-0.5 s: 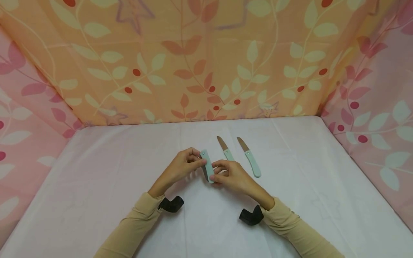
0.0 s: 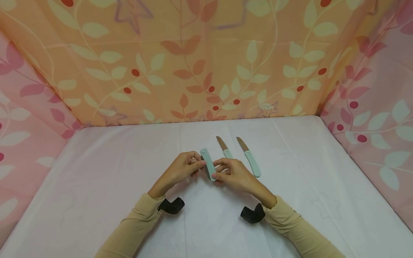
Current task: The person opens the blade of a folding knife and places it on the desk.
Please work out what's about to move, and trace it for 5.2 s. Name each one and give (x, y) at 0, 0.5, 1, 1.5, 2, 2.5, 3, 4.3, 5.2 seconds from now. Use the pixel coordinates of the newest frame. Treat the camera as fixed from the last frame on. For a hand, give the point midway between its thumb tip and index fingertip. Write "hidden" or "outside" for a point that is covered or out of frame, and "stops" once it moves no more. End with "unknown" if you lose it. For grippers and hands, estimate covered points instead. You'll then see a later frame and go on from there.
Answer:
mint green folding knife: (208, 163) (208, 161) (209, 158) (208, 157) (208, 156) (211, 156) (212, 152) (216, 150) (217, 148)
left hand: (203, 165) (202, 165) (204, 163) (204, 165) (203, 167) (208, 166) (210, 171) (205, 166) (196, 154)
right hand: (212, 172) (214, 170) (216, 167) (214, 166) (218, 164) (218, 164) (217, 162) (221, 160) (223, 162)

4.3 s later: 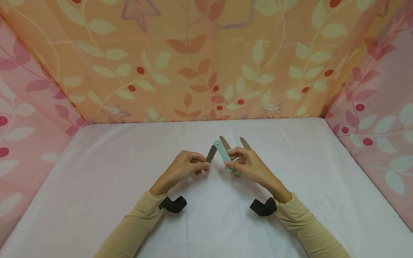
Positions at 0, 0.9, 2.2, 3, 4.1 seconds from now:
mint green folding knife: (220, 150) (221, 148) (210, 162) (207, 164) (204, 160)
left hand: (208, 166) (200, 154) (195, 146) stops
right hand: (225, 160) (226, 162) (218, 178) (214, 182) (205, 169)

